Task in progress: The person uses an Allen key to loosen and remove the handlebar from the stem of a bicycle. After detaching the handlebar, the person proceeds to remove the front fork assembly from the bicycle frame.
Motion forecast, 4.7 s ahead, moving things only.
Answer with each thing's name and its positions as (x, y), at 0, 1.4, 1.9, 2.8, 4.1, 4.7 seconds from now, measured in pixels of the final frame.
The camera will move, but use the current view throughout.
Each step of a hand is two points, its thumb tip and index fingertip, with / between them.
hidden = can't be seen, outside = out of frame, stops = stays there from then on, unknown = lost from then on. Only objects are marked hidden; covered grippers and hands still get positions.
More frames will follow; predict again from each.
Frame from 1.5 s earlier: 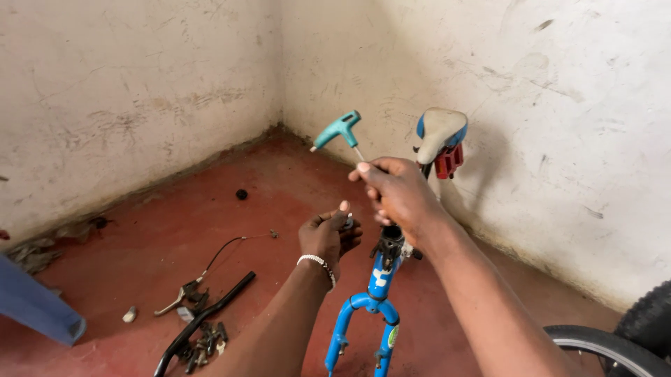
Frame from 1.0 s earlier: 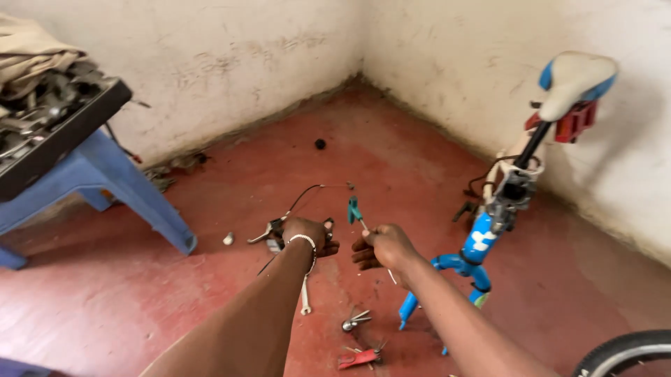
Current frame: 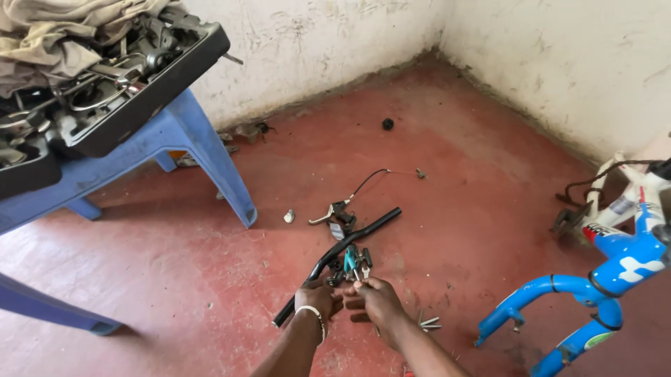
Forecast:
teal T-handle Allen key: (351, 262) (638, 188) (644, 176) (639, 178) (658, 180) (649, 178)
left hand: (333, 286)/(334, 272) outside/(670, 180) outside/(663, 173) outside/(664, 176) outside/(643, 164) (660, 192)/(633, 172)
right hand: (357, 281)/(350, 287) outside outside outside outside outside

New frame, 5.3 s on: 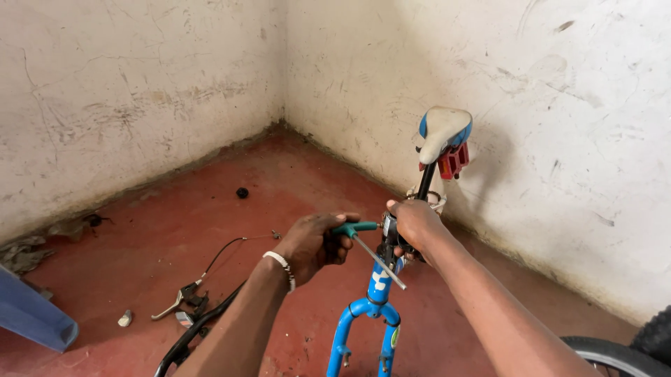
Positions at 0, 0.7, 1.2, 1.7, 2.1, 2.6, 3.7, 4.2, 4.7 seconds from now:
teal T-handle Allen key: (354, 232) (357, 228) (350, 220) (343, 211) (354, 213) (346, 211) (344, 219) (344, 210) (342, 211)
left hand: (346, 218)/(357, 217) (358, 234)/(368, 234) (345, 232)/(361, 238) (354, 226)/(366, 205) (353, 223)/(371, 206) (358, 197)/(345, 199) (338, 216)/(345, 210) (342, 201)/(340, 219) (349, 222)/(334, 214)

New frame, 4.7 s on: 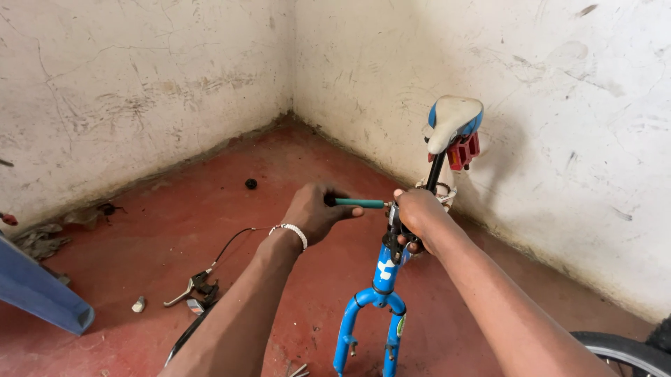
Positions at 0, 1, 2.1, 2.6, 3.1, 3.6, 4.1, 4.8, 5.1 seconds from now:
teal T-handle Allen key: (354, 202) (365, 211) (357, 216) (358, 219) (359, 212) (357, 217) (355, 217) (319, 207) (312, 270)
left hand: (362, 213)/(347, 206) (373, 189)/(368, 204) (363, 201)/(362, 215) (353, 201)/(364, 235) (354, 208)/(364, 207) (352, 210)/(351, 228) (357, 218)/(349, 220) (321, 200)/(324, 197) (320, 258)/(327, 259)

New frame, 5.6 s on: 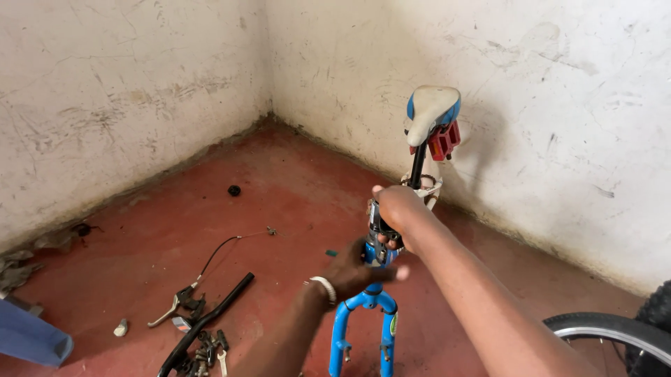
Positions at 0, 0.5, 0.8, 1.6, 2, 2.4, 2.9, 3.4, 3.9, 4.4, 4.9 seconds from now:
black bicycle stem: (376, 214) (401, 211) (402, 211) (398, 203) (430, 228) (409, 208) (409, 208) (411, 205) (405, 200) (403, 195) (415, 190)
blue bicycle front fork: (366, 305) (398, 313) (399, 313) (397, 317) (403, 319) (401, 326) (401, 328) (399, 325) (400, 327) (398, 323) (393, 324)
blue and white bicycle frame with saddle: (389, 251) (398, 254) (398, 255) (397, 254) (410, 254) (407, 256) (404, 256) (404, 251) (406, 248) (401, 248) (400, 242)
left hand: (403, 274)/(385, 243) (399, 285)/(389, 287) (399, 290)/(386, 289) (393, 291)/(387, 287) (423, 319)/(396, 310) (419, 312)/(389, 307) (418, 309)/(387, 307) (415, 309)/(385, 309) (415, 312)/(386, 309) (414, 307)/(383, 305) (411, 305)/(382, 309)
right hand: (381, 187)/(381, 198) (385, 224)/(396, 219) (392, 221)/(393, 219) (383, 207)/(388, 193) (395, 214)/(394, 219) (400, 209)/(409, 214) (388, 209)/(391, 200) (386, 210)/(380, 201) (386, 204)/(387, 190) (385, 200)/(387, 190) (402, 179)/(388, 164)

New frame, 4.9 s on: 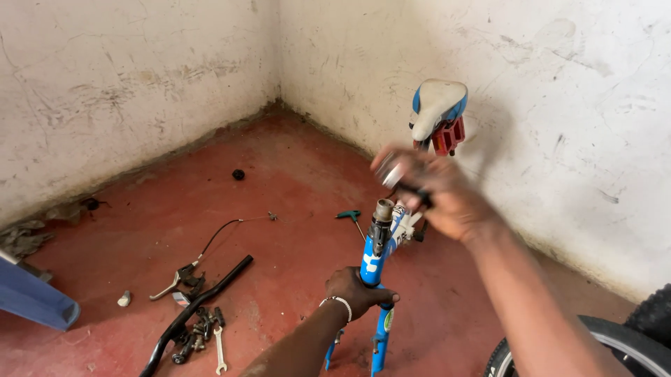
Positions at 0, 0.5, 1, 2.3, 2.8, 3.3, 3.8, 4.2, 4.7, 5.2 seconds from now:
black bicycle stem: (407, 184) (413, 193) (432, 242) (419, 216) (423, 216) (415, 215) (428, 213) (435, 233) (421, 290) (416, 312)
blue bicycle front fork: (382, 312) (387, 313) (388, 317) (385, 313) (385, 312) (384, 306) (388, 308) (394, 316) (395, 314) (395, 310)
blue and white bicycle frame with saddle: (394, 235) (401, 236) (403, 239) (398, 239) (398, 241) (393, 243) (403, 240) (413, 235) (417, 230) (415, 226)
left hand: (399, 296)/(372, 297) (403, 298)/(375, 298) (405, 298)/(377, 298) (400, 297)/(371, 297) (395, 295)/(377, 292) (391, 290)/(381, 291) (398, 295)/(388, 296) (411, 299)/(381, 295) (408, 294)/(380, 293) (404, 278)/(384, 289)
right hand: (394, 172)/(383, 157) (400, 180)/(400, 172) (402, 198)/(397, 209) (401, 168)/(390, 176) (425, 178)/(407, 184) (424, 179)/(405, 185) (429, 180)/(412, 183) (437, 201)/(432, 205) (418, 258)/(411, 274) (408, 276)/(407, 290)

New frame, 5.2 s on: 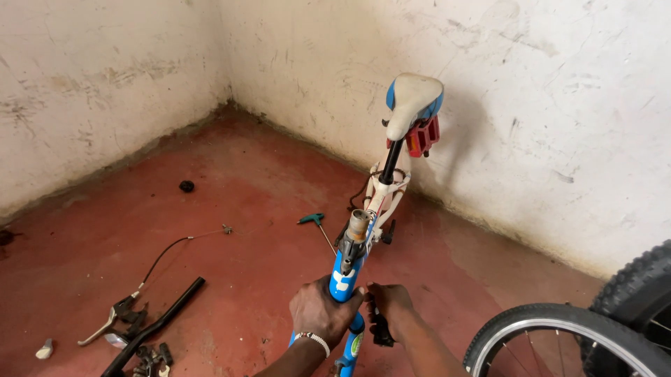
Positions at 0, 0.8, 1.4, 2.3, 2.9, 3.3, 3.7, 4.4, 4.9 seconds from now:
black bicycle stem: (380, 325) hidden hidden (438, 315) (394, 316) (382, 305) (390, 311) (388, 305) (387, 302)
blue bicycle front fork: (353, 329) (348, 273) (347, 267) (365, 356) (361, 337) (362, 331) (374, 341) (388, 357) (368, 345)
blue and white bicycle frame with saddle: (370, 230) (359, 193) (362, 186) (393, 240) (390, 235) (375, 228) (386, 227) (396, 245) (384, 232)
left hand: (361, 291)/(340, 306) (346, 251)/(326, 258) (345, 245)/(324, 251) (387, 300)/(366, 302) (384, 295)/(357, 307) (376, 286)/(356, 310) (393, 299)/(365, 296) (413, 316)/(376, 327) (377, 298)/(347, 311)
right hand: (369, 284)/(368, 301) (380, 243)/(389, 218) (386, 236)/(389, 237) (401, 283)/(416, 299) (378, 280)/(382, 287) (373, 273)/(373, 278) (384, 275)/(384, 278) (397, 276)/(396, 285) (385, 258)/(378, 271)

